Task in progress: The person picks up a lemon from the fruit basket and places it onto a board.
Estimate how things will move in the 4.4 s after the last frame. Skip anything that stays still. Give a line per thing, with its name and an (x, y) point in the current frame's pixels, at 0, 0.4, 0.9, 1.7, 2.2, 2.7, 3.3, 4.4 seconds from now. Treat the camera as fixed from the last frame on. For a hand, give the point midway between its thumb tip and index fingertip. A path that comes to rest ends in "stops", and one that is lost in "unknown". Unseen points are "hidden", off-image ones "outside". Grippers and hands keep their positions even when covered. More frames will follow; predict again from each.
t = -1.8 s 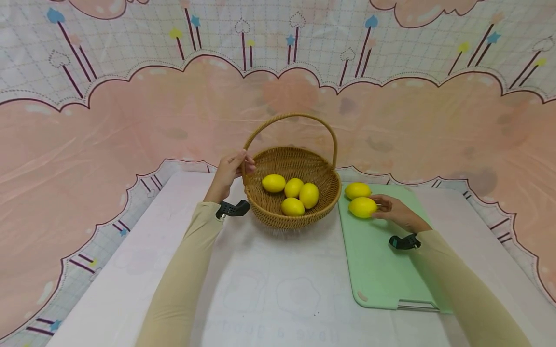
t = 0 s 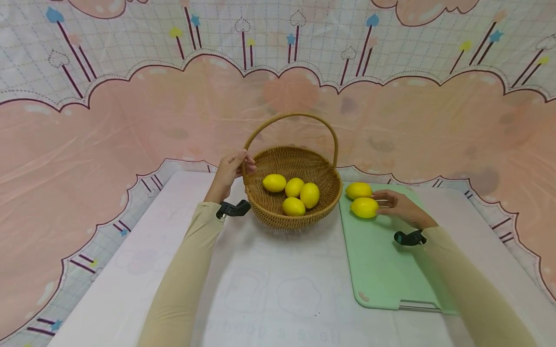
yellow lemon: (310, 196) (310, 196) (310, 196) (310, 196) (310, 196) (297, 204) (294, 207) (293, 207)
right hand: (367, 202) (370, 183) (330, 173) (295, 178) (297, 185) (292, 198) (287, 203) (285, 206)

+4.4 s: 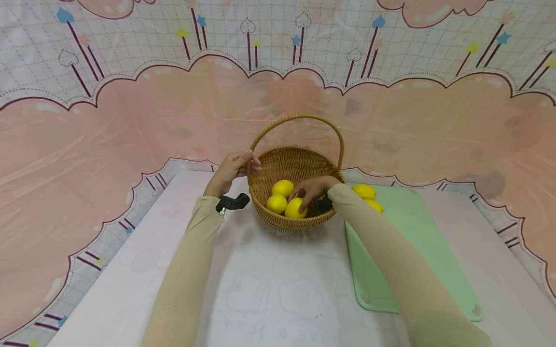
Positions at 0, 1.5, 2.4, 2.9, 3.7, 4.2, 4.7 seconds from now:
yellow lemon: (296, 208) (300, 192) (315, 182) (346, 179) (393, 182) (401, 192) (400, 197)
right hand: (288, 207) (293, 190) (309, 180) (341, 177) (388, 180) (396, 190) (395, 194)

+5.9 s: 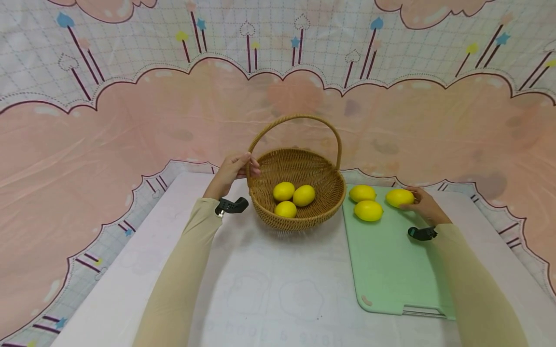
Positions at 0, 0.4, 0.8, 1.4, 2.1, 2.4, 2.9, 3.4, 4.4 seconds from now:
right hand: (395, 196) (394, 197) (395, 197) (405, 190) (367, 166) (329, 170) (282, 184) (275, 195) (280, 204)

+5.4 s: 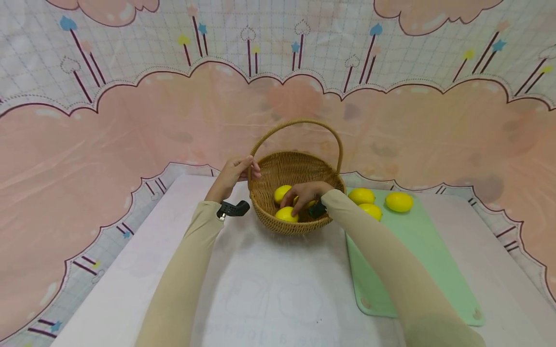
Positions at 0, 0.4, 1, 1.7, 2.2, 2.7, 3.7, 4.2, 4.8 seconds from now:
yellow lemon: (287, 215) (286, 214) (288, 213) (285, 208) (280, 200) (279, 192) (308, 181) (340, 192) (374, 197)
right hand: (281, 212) (281, 213) (281, 212) (278, 207) (276, 198) (275, 189) (305, 180) (337, 191) (370, 196)

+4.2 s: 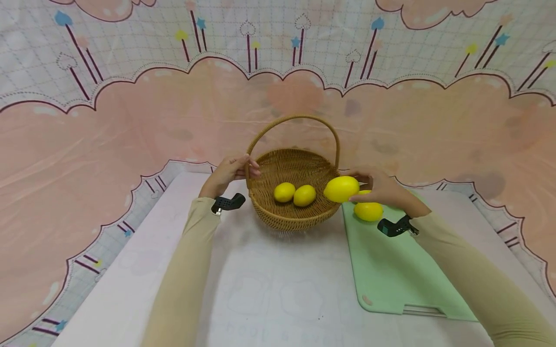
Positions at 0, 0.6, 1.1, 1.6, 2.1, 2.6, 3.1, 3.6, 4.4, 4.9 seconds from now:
yellow lemon: (341, 189) (375, 194) (388, 196) (403, 200) (413, 212) (412, 216) (409, 217) stops
right hand: (339, 188) (372, 192) (384, 195) (401, 200) (412, 212) (410, 216) (408, 217) (405, 215) stops

